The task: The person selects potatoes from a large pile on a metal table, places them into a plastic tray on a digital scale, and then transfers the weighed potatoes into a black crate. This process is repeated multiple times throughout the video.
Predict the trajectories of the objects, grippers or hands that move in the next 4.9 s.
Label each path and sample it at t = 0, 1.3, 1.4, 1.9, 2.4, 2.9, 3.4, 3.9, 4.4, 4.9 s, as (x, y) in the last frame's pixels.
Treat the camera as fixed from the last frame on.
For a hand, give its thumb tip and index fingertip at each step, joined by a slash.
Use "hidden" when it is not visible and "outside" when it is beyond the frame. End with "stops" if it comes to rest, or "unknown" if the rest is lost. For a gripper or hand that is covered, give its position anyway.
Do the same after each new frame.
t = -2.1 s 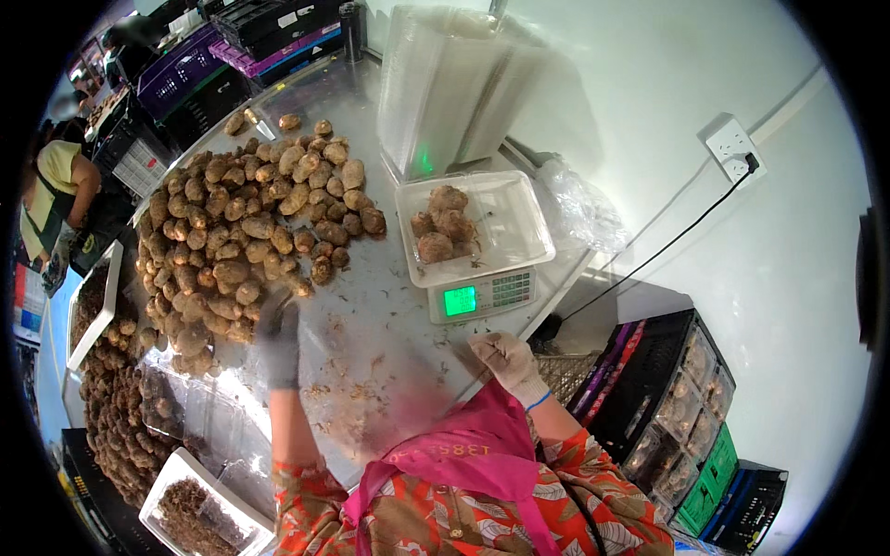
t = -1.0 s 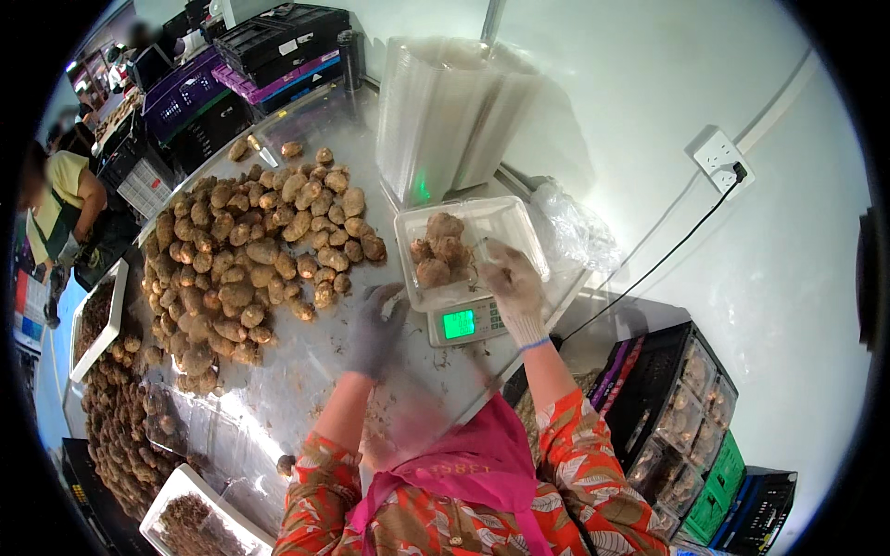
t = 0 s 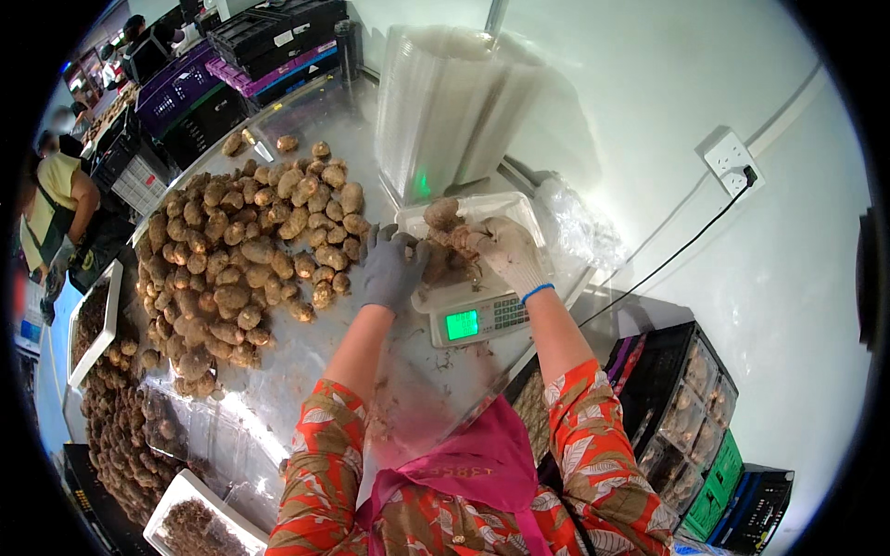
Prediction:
clear plastic clamshell box of taro: (460, 250) (468, 242) (469, 241) (472, 233) (458, 231) (467, 241) (497, 267) (600, 332) (688, 461) (673, 457)
left hand: (421, 247)/(409, 232) (409, 221)/(409, 222) (414, 226)/(414, 225) (417, 242)/(419, 237) (413, 245)/(409, 235) (418, 254)/(421, 247) (446, 289)/(452, 276) (583, 352)/(584, 346) (680, 465)/(673, 460) (666, 465)/(669, 456)
right hand: (475, 236)/(478, 234) (510, 275)/(508, 251) (510, 266)/(516, 242) (519, 246)/(521, 229) (512, 242)/(506, 240) (517, 256)/(514, 251) (559, 300)/(552, 288) (643, 377)/(644, 354) (697, 483)/(698, 468) (686, 476)/(684, 470)

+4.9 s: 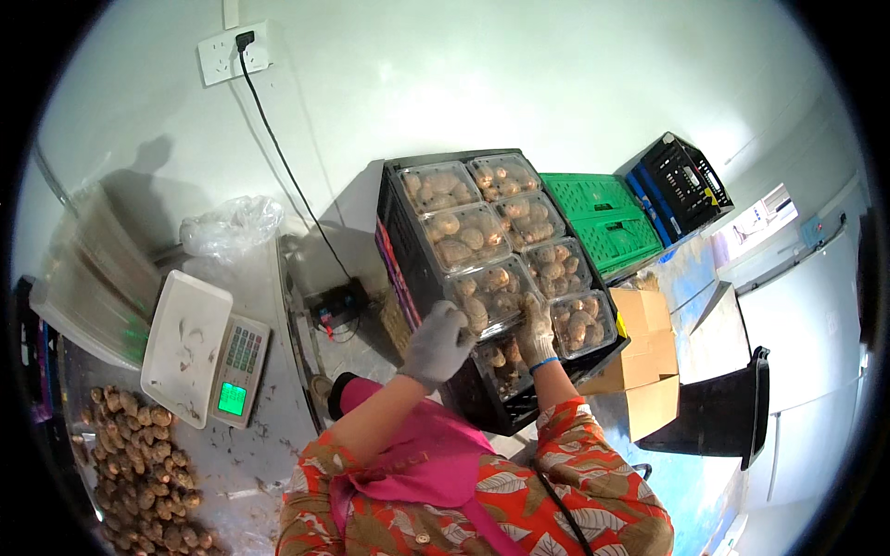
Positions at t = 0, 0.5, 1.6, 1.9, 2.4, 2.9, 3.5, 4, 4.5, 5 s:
clear plastic clamshell box of taro: (494, 296) (494, 306) hidden hidden hidden hidden hidden hidden hidden (267, 428)
clear plastic clamshell box: hidden hidden hidden (57, 261) (80, 245) (189, 363) stops
handful of brown taro roots: hidden hidden hidden hidden hidden outside outside outside (201, 547) (146, 388)
left hand: (466, 336)/(458, 326) (353, 382)/(354, 377) outside outside outside outside outside outside outside (120, 435)/(98, 428)
right hand: (529, 296)/(525, 288) (520, 328)/(521, 316) unknown

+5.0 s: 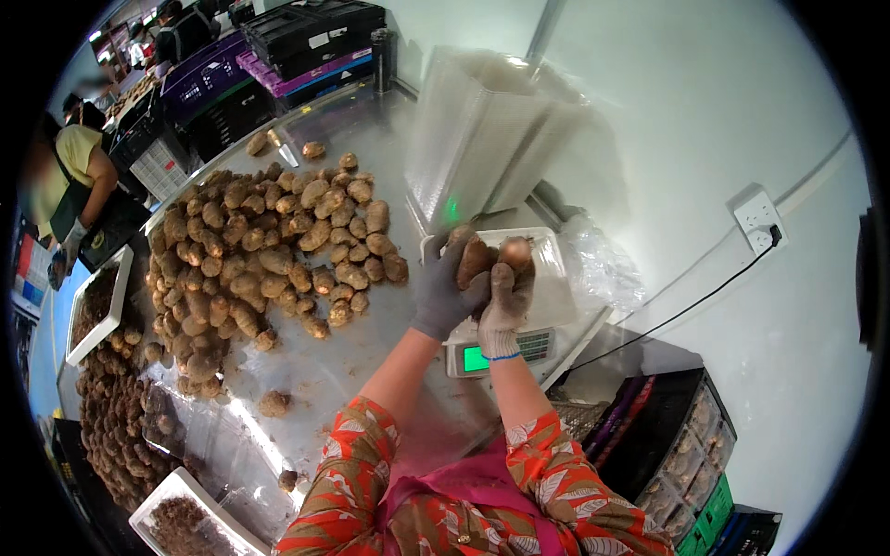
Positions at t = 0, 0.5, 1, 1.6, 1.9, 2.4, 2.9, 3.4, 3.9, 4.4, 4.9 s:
handful of brown taro roots: (488, 259) (494, 271) (476, 281) stops
small brown taro root: hidden hidden hidden hidden hidden hidden hidden hidden (325, 292) (480, 286) (480, 286)
left hand: (485, 276)/(467, 232) (484, 260)/(467, 234) (374, 307)/(360, 290) (268, 432)/(257, 418) (274, 439)/(254, 423) (266, 413)/(251, 390) (345, 334)/(324, 315) (319, 330)/(302, 307) (336, 297)/(323, 278) (405, 330)/(395, 307) (364, 368)/(360, 354)
right hand: (497, 266)/(513, 245) (538, 255)/(542, 241) (565, 301)/(559, 290) (596, 349)/(586, 337) (582, 367)/(585, 352) (573, 364)/(575, 349) (573, 357)/(574, 346) (563, 355)/(563, 343) (573, 351)/(569, 342) (575, 363)/(574, 353) (585, 355)/(580, 347)

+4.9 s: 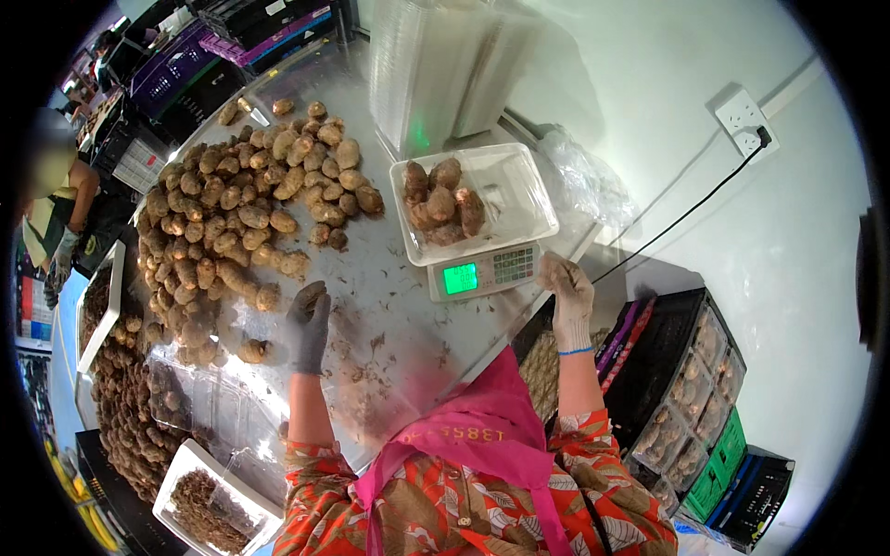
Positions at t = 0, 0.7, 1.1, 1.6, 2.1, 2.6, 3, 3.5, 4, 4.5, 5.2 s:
small brown taro root: (441, 203) (431, 201) (405, 234) (323, 286) (315, 275) stops
oval brown taro root: (282, 221) (282, 221) (282, 221) (282, 221) (270, 218) (374, 211) (432, 221) (432, 221) (432, 221) (432, 221) (462, 210)
left hand: (322, 297)/(319, 284) (281, 313)/(273, 300) (256, 298)/(249, 286) (247, 279)/(240, 270) (262, 237)/(263, 208) (356, 204)/(346, 183) (350, 229)/(335, 209) (286, 283)/(268, 264) (285, 292)/(272, 275) (381, 236)/(378, 220) (416, 208)/(398, 185)
right hand: (555, 265)/(550, 258) (422, 225)/(404, 197) (357, 248)/(360, 231) (306, 304)/(307, 288) (356, 320)/(356, 315) (405, 322)/(402, 308) (456, 320)/(455, 313) (533, 289)/(525, 279) (509, 241)/(517, 216) (556, 223)/(549, 208) (476, 203)/(499, 173)

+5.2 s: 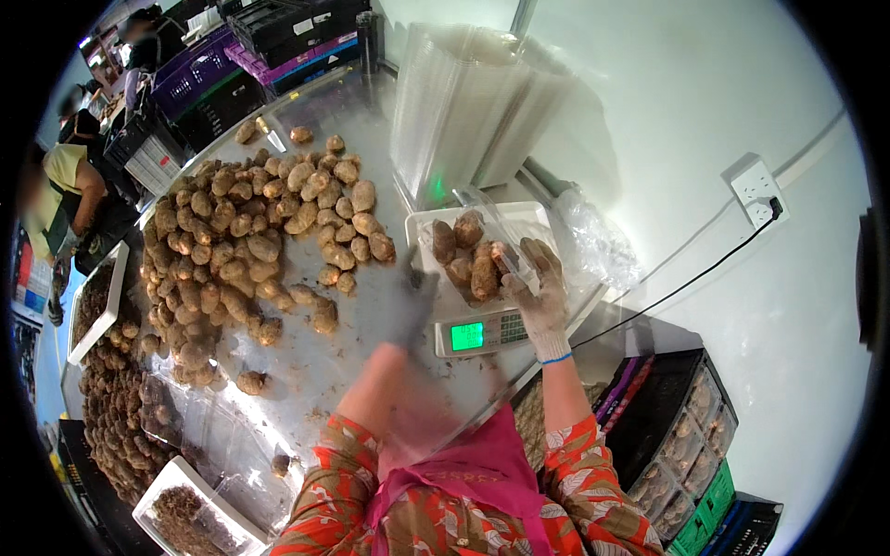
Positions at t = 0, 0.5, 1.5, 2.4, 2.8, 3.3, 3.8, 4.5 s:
clear plastic clamshell box: (476, 253) (478, 255) (471, 258) (492, 285) (623, 366) (643, 531) (623, 523) (625, 523)
handful of brown taro roots: (467, 254) (475, 255) (469, 256) (498, 287) (626, 370) (643, 531) (622, 524) (627, 524)
oval brown taro root: (483, 277) (472, 277) (476, 278) (540, 312) (666, 403) (659, 542) hidden hidden
left hand: (439, 275)/(422, 247) (450, 245)/(454, 236) (423, 220)/(428, 222) (482, 330)/(487, 315) (627, 431)/(635, 411) (631, 535)/(633, 531) (623, 501)/(625, 495) outside/(643, 551)
right hand: (502, 278)/(524, 246) (513, 269)/(533, 239) (515, 284)/(535, 258) (581, 339)/(590, 307) (696, 427)/(698, 386) (655, 542)/(658, 535) (645, 538)/(641, 531) (643, 555)/outside

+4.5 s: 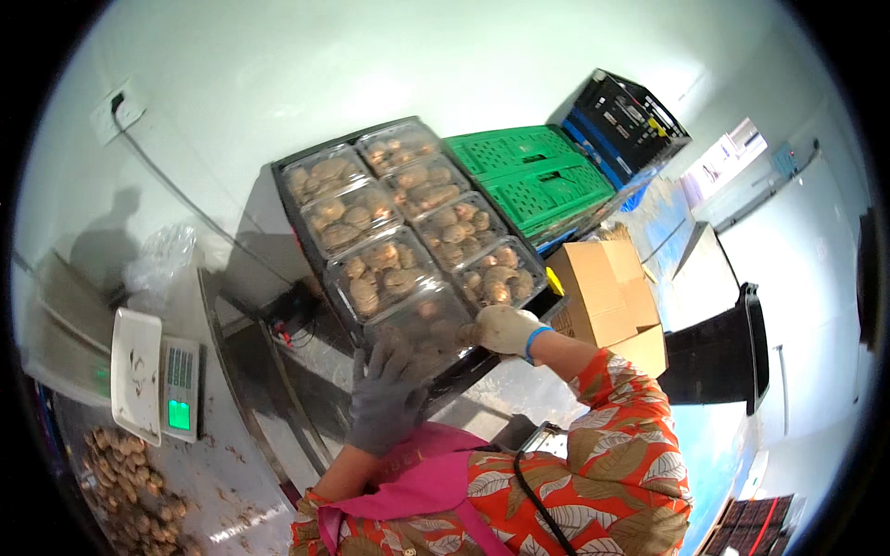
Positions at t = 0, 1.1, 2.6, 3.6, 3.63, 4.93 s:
clear plastic clamshell box of taro: (382, 275) (382, 275) (382, 275) (382, 275) (382, 275) (505, 463)
clear plastic clamshell box: (421, 334) (450, 325) (450, 325) (450, 325) (450, 325) (555, 518)
handful of brown taro roots: (421, 334) (450, 325) (450, 325) (450, 325) (450, 325) (555, 515)
black plastic crate of packed boxes: (413, 250) (413, 250) (427, 226) (401, 265) (399, 265) (481, 417)
left hand: (421, 391)/(419, 361) (419, 373)/(397, 353) (574, 326)/(550, 337) (565, 329)/(551, 341) (564, 331)/(550, 343) (669, 479)/(655, 489)
right hand: (462, 339)/(476, 336) (593, 285)/(588, 281) (525, 258)/(508, 251) (390, 135)/(383, 131) (390, 136)/(383, 133) (554, 278)/(527, 276)

